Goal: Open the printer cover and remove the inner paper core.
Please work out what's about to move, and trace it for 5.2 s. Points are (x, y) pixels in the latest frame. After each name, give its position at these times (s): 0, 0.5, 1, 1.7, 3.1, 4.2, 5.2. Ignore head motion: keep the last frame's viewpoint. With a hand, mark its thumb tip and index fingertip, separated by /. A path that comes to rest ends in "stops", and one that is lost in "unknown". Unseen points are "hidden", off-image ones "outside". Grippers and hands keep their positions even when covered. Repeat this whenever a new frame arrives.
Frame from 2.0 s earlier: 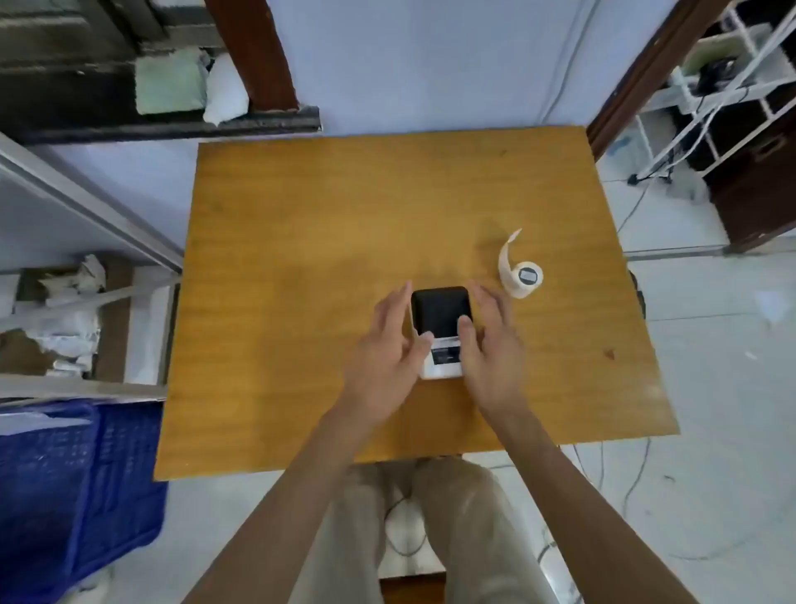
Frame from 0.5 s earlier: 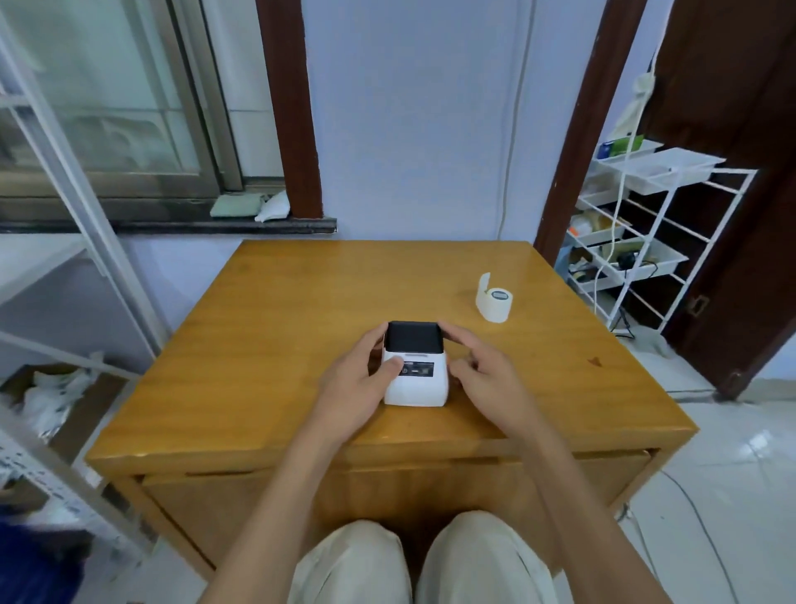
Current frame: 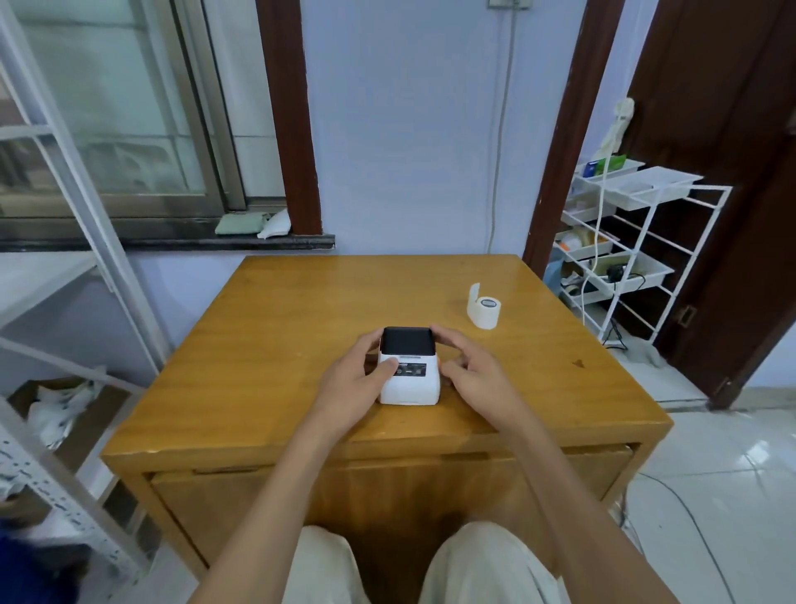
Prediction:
left hand: (394, 358)/(387, 329) (387, 359)/(384, 330) (384, 358)/(395, 330) (387, 361)/(394, 331) (391, 359)/(379, 319) (391, 359)/(399, 350) (392, 359)/(398, 349)
right hand: (446, 364)/(430, 322) (445, 362)/(436, 318) (443, 359)/(425, 327) (451, 363)/(424, 327) (428, 314)/(418, 317) (420, 284)/(412, 314) (413, 346)/(407, 343)

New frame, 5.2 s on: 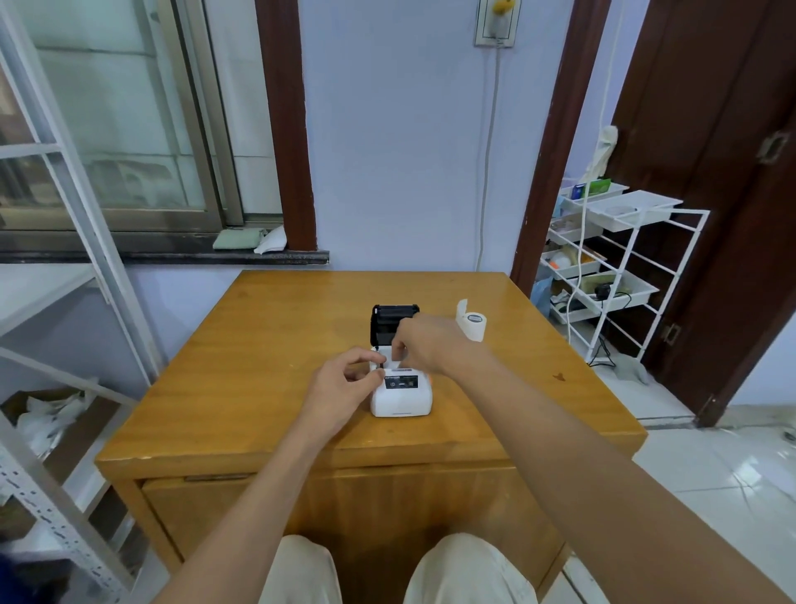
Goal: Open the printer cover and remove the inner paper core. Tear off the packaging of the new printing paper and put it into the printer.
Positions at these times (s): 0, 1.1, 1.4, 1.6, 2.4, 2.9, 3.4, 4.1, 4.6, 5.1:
small white paper core: hidden (394, 356) (397, 344) (419, 340) (467, 356) stops
white printing paper roll: (473, 326) (473, 326) (473, 326) (473, 326) (473, 326) (473, 326) (471, 322) (448, 309) (378, 355) (377, 411)
left hand: (381, 370)/(387, 361) (379, 371)/(388, 362) (380, 370)/(388, 362) (379, 370)/(392, 360) (378, 367)/(393, 361) (377, 367)/(393, 359) (377, 368)/(392, 358) (379, 305)/(375, 315) (393, 348)/(393, 346) (394, 412)/(405, 362)
right hand: (402, 358)/(395, 355) (402, 348)/(399, 341) (400, 347)/(400, 342) (421, 344)/(425, 338) (463, 366)/(470, 356) (476, 351)/(482, 341) (456, 328)/(481, 324) (435, 321)/(440, 319) (404, 346)/(404, 315) (395, 362)/(395, 364)

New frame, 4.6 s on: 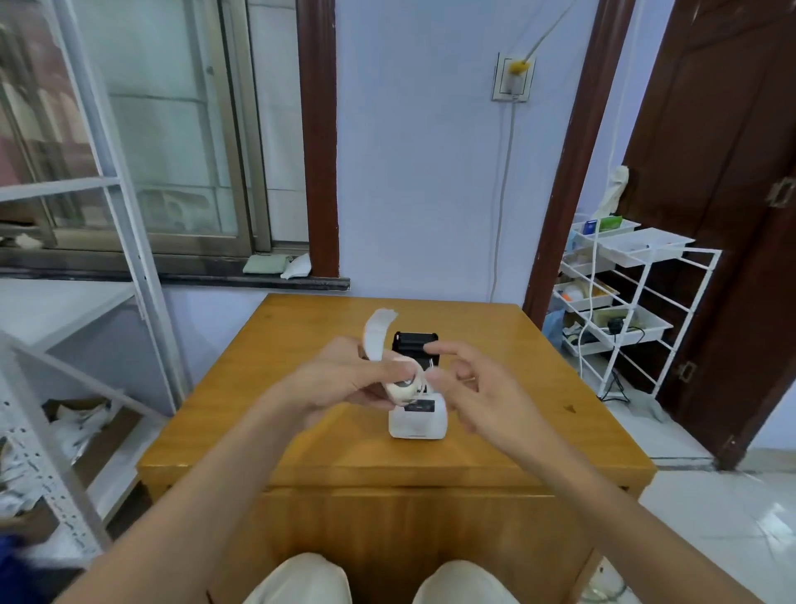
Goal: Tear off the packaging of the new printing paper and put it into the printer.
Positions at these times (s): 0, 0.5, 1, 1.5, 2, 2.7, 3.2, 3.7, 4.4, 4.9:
white printing paper roll: (402, 379) (399, 431) (403, 401) (421, 387) (422, 376) (427, 396) (436, 397) (436, 390) (443, 384) (438, 374)
left hand: (415, 373)/(414, 371) (415, 432)/(425, 386) (411, 389)/(419, 375) (426, 369)/(425, 370) (418, 355)/(422, 357) (429, 365)/(433, 376) (437, 368)/(448, 381) (439, 355)/(444, 367) (452, 358)/(446, 368) (438, 349)/(446, 361)
right hand: (426, 371)/(426, 344) (416, 386)/(416, 387) (440, 392)/(440, 400) (434, 402)/(439, 415) (468, 381)/(477, 398) (487, 383)/(495, 401) (488, 386)/(497, 403) (475, 392)/(488, 409) (453, 392)/(450, 356) (427, 415)/(445, 349)

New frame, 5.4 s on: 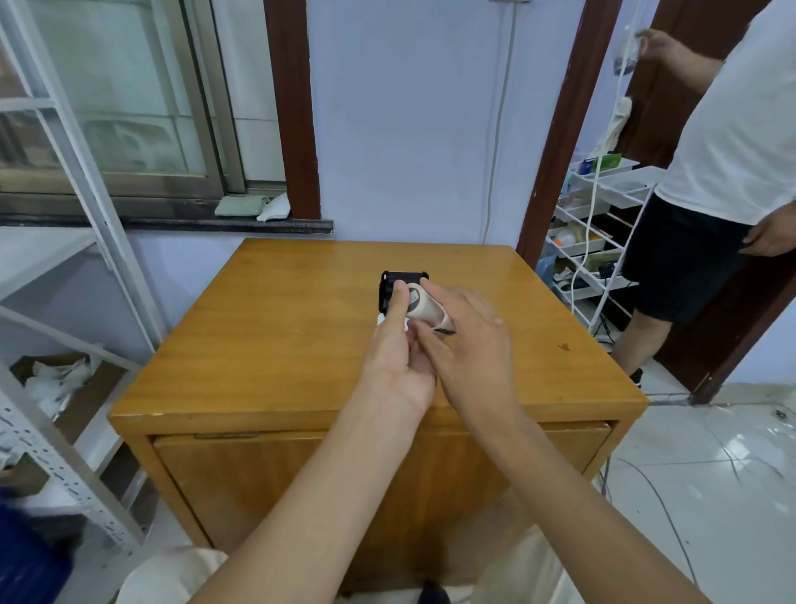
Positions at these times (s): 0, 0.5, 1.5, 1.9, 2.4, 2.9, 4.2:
white label printer with black lid: (400, 286) (400, 286) (406, 336) (402, 337) stops
white printing paper roll: (423, 305) (427, 311) (408, 308) (401, 321) stops
left hand: (411, 280)/(433, 296) (408, 301)/(434, 320) (394, 336)/(399, 321) (391, 337)/(383, 331) (391, 340)/(381, 320) (391, 341)/(383, 309) (400, 333)/(376, 288)
right hand: (415, 323)/(421, 282) (431, 328)/(419, 293) (403, 318)/(410, 312) (399, 330)/(399, 319) (400, 330)/(405, 319) (395, 325)/(395, 311) (421, 351)/(410, 339)

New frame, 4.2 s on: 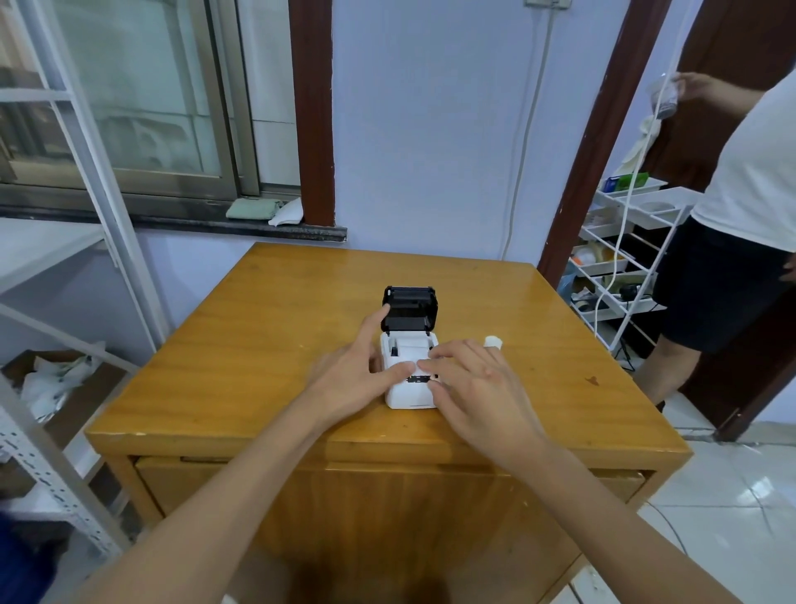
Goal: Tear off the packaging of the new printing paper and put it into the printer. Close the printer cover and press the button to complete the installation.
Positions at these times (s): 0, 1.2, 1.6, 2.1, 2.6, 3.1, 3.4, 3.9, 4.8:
left hand: (411, 357)/(388, 305) (415, 364)/(358, 301) (413, 363)/(381, 322) (405, 360)/(382, 324) (408, 361)/(383, 321) (419, 362)/(388, 327) (425, 366)/(390, 329) (415, 365)/(387, 327) (411, 368)/(385, 329)
right hand: (434, 380)/(422, 364) (448, 351)/(415, 331) (405, 331)/(404, 312) (413, 335)/(404, 316) (411, 341)/(409, 313) (414, 342)/(403, 319) (412, 339)/(402, 317) (409, 339)/(400, 317) (399, 346)/(396, 329)

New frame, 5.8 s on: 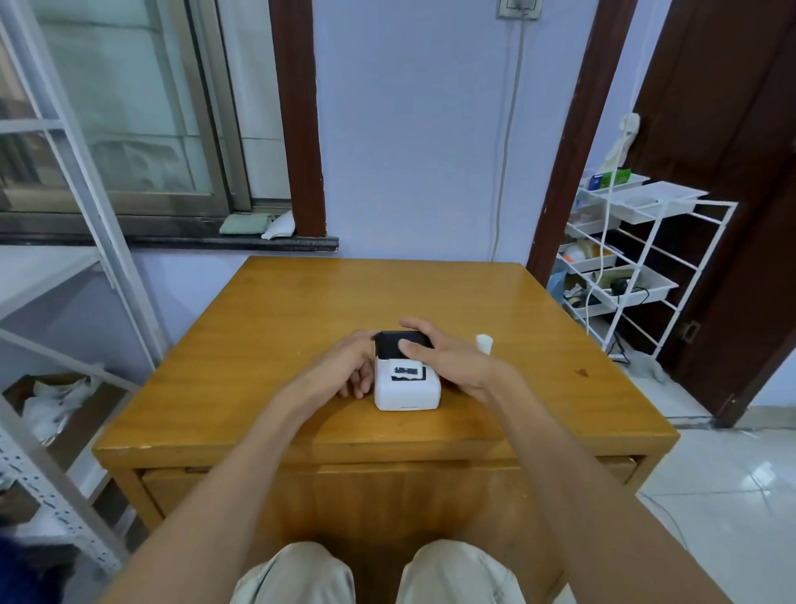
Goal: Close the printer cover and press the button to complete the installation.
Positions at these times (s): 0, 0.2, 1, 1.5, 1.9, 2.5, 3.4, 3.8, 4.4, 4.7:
left hand: (377, 349)/(387, 339) (392, 363)/(384, 333) (402, 375)/(386, 335) (403, 374)/(385, 330) (403, 374)/(385, 330) (404, 374)/(383, 334) (413, 380)/(378, 331) (414, 377)/(378, 330) stops
right hand: (396, 341)/(396, 326) (427, 354)/(414, 325) (410, 347)/(403, 327) (418, 372)/(405, 326) (416, 374)/(407, 329) (424, 374)/(425, 328) (428, 367)/(433, 330) (429, 361)/(430, 326) stops

